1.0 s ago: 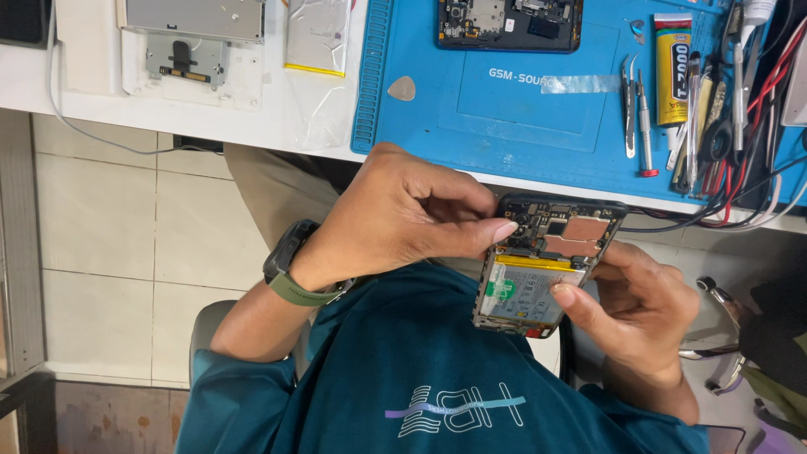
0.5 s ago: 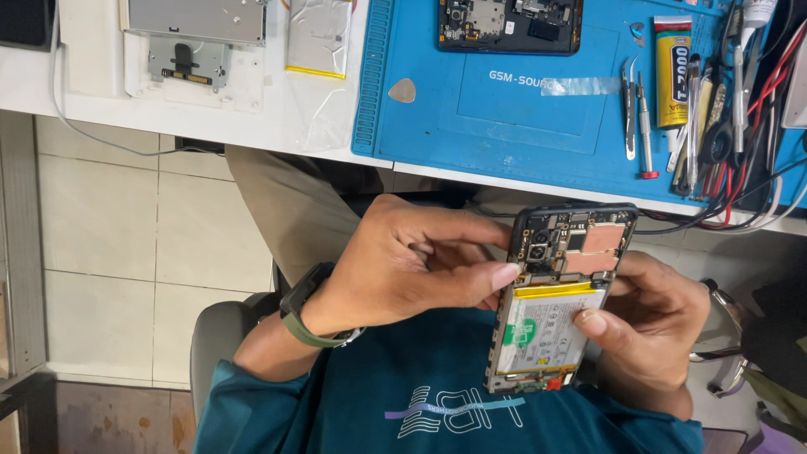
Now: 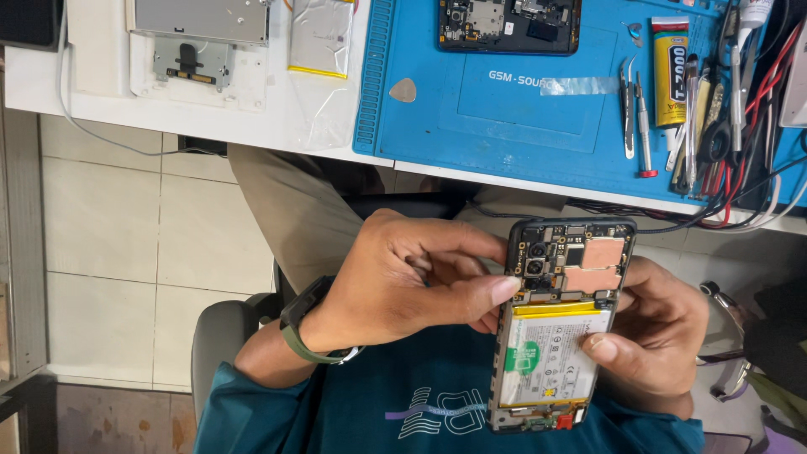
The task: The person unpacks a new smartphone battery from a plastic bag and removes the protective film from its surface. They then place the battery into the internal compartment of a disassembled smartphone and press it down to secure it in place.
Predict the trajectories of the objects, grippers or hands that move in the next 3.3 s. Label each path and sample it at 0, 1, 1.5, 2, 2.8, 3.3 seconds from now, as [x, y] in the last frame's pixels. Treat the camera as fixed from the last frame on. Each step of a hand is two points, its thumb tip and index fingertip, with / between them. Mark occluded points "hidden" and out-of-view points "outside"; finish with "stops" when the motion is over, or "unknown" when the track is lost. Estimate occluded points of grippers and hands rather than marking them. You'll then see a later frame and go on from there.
open smartphone with exposed battery: [560, 323] [540, 331] [402, 204] [290, 164] [190, 186] [453, 136]
left hand: [509, 300]/[518, 277] [470, 383]/[522, 277] [373, 199]/[421, 161] [228, 175]/[293, 123] [126, 220]/[186, 138] [448, 184]/[373, 74]
right hand: [595, 347]/[592, 296] [548, 346]/[560, 299] [555, 66]/[568, 13] [475, 120]/[474, 105] [412, 253]/[404, 215] [669, 133]/[664, 114]

